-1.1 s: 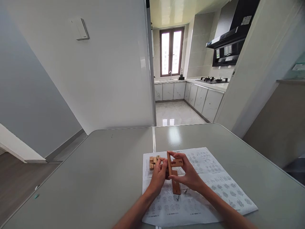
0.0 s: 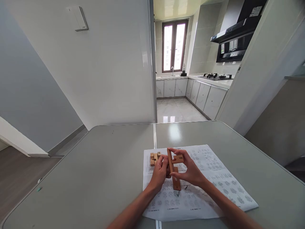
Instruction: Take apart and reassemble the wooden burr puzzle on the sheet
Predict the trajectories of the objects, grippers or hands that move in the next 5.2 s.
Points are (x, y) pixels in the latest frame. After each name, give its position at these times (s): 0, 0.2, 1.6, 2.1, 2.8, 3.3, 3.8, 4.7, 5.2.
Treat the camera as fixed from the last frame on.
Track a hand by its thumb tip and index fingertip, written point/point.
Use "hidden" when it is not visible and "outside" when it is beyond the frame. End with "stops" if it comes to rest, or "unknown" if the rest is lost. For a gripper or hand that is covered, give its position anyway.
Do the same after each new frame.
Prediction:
dark wooden slat cross puzzle: (172, 161) (171, 161) (172, 163) (176, 170) (176, 171) (176, 172) (177, 176) (173, 172) (171, 171)
dark slotted wooden slat: (176, 181) (176, 181) (182, 150) (194, 147) (181, 149) (180, 154) (177, 165) (174, 161) (167, 167)
left hand: (168, 156)/(169, 163) (167, 155)/(168, 163) (167, 155)/(166, 163) (172, 159)/(171, 166) (172, 159)/(172, 167) (173, 159)/(174, 167) (174, 161)/(173, 168) (169, 159)/(173, 161) (167, 157)/(172, 163)
right hand: (171, 173)/(175, 156) (171, 173)/(175, 156) (184, 155)/(187, 140) (188, 146)/(185, 147) (186, 155)/(183, 153) (186, 158)/(178, 162) (181, 161)/(173, 163) (180, 158)/(174, 158) (176, 163)/(171, 161)

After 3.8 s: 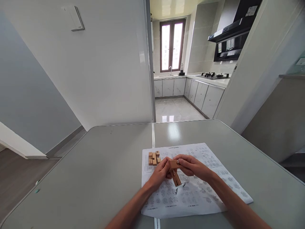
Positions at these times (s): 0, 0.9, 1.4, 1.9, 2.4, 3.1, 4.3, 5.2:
dark wooden slat cross puzzle: (175, 175) (170, 171) (169, 170) (167, 173) (167, 174) (188, 142) (199, 142) (201, 141)
dark slotted wooden slat: (175, 164) (172, 160) (165, 166) (166, 171) (165, 172) hidden hidden hidden
light wooden block burr puzzle: (154, 158) (154, 158) (154, 158) (154, 158) (154, 158) (154, 158) (158, 158) (162, 159)
left hand: (172, 160)/(171, 167) (167, 158)/(171, 160) (166, 156)/(170, 162) (167, 158)/(172, 160) (168, 158)/(174, 163) (156, 149)/(160, 151) (154, 152)/(153, 150) (169, 164)/(163, 152)
right hand: (179, 160)/(171, 162) (178, 157)/(172, 157) (174, 162)/(169, 160) (172, 169)/(171, 174) (172, 176)/(175, 183) (189, 144)/(188, 147) (197, 140)/(199, 143) (197, 138)/(199, 142)

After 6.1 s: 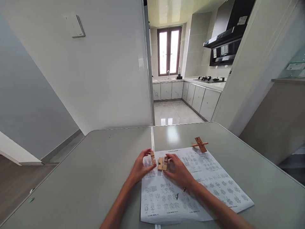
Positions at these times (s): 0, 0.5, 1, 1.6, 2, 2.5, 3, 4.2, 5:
light wooden block burr puzzle: (160, 162) (162, 163) (165, 163) (169, 165) (167, 163) (166, 164) (164, 162) (156, 157) (156, 157)
light notched wooden block: (160, 164) (160, 164) (160, 164) (160, 164) (160, 164) (160, 164) (160, 164) (160, 164) (166, 163)
left hand: (155, 166)/(153, 150) (160, 169)/(161, 153) (165, 172)/(165, 159) (169, 174)/(175, 165) (172, 174)/(165, 157) (170, 175)/(166, 159) (169, 171)/(163, 156) (162, 161)/(154, 152) (162, 162)/(154, 152)
right hand: (166, 170)/(164, 156) (164, 172)/(163, 156) (163, 169)/(166, 160) (168, 169)/(168, 168) (170, 160)/(166, 161) (170, 162)/(166, 164) (169, 161)/(167, 159) (168, 164)/(167, 156) (167, 169)/(165, 157)

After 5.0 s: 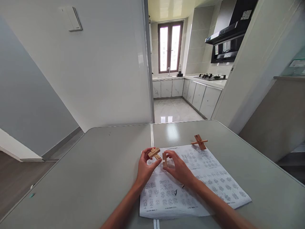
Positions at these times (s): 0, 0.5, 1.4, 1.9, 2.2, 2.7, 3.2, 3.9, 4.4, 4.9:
light wooden block burr puzzle: (154, 154) (161, 157) (161, 159) (162, 162) (162, 163) (163, 164) (164, 162) (165, 163) (163, 159) (164, 162)
left hand: (161, 159)/(153, 149) (166, 164)/(161, 153) (156, 154)/(160, 152) (158, 155)/(158, 152) (158, 155)/(159, 153) (160, 156)/(161, 156) (170, 169)/(168, 155) (172, 172)/(171, 158) (170, 168)/(163, 151) (172, 172)/(167, 154)
right hand: (166, 166)/(164, 154) (169, 163)/(165, 153) (168, 165)/(165, 154) (169, 166)/(165, 155) (169, 165)/(163, 156) (169, 165)/(161, 159) (168, 165)/(164, 156) (168, 166)/(163, 159) (171, 160)/(166, 155) (169, 158)/(169, 165)

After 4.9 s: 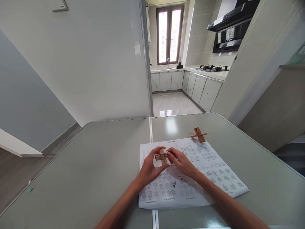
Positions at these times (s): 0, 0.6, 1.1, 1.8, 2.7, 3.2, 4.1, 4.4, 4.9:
light wooden block burr puzzle: (162, 156) (162, 156) (185, 138) (192, 139) stops
left hand: (169, 165)/(165, 148) (167, 164)/(163, 146) (162, 157)/(163, 150) (163, 159)/(164, 152) (164, 161)/(166, 156) (164, 161)/(165, 157) (164, 161)/(166, 158) (164, 161)/(165, 158) (165, 162)/(167, 163)
right hand: (167, 152)/(167, 158) (168, 152)/(169, 162) (183, 139)/(185, 142) (189, 138)/(189, 140) (166, 152)/(167, 157) (166, 152)/(167, 157) (166, 152)/(167, 157) (166, 152)/(167, 157) (167, 148)/(172, 157)

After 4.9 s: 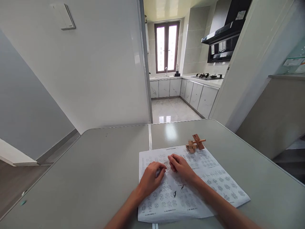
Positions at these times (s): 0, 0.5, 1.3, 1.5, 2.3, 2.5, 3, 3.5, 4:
dark wooden slat cross puzzle: (198, 141) (198, 141) (198, 141) (198, 141) (198, 141) (199, 141) (199, 136) (164, 161) (162, 166)
left hand: (165, 170)/(167, 171) (165, 172)/(169, 172) (165, 173)/(168, 174) (165, 173)/(168, 174) (166, 172)/(168, 173) (166, 172)/(168, 173) (165, 173)/(168, 174) (170, 178)/(160, 154) (170, 179)/(161, 155)
right hand: (168, 156)/(172, 165) (168, 156)/(178, 170) (173, 154)/(182, 166) (178, 151)/(186, 164) (203, 138)/(201, 141) (203, 139)/(202, 140) (205, 139)/(203, 138) (171, 162)/(169, 162) (170, 164)/(167, 162)

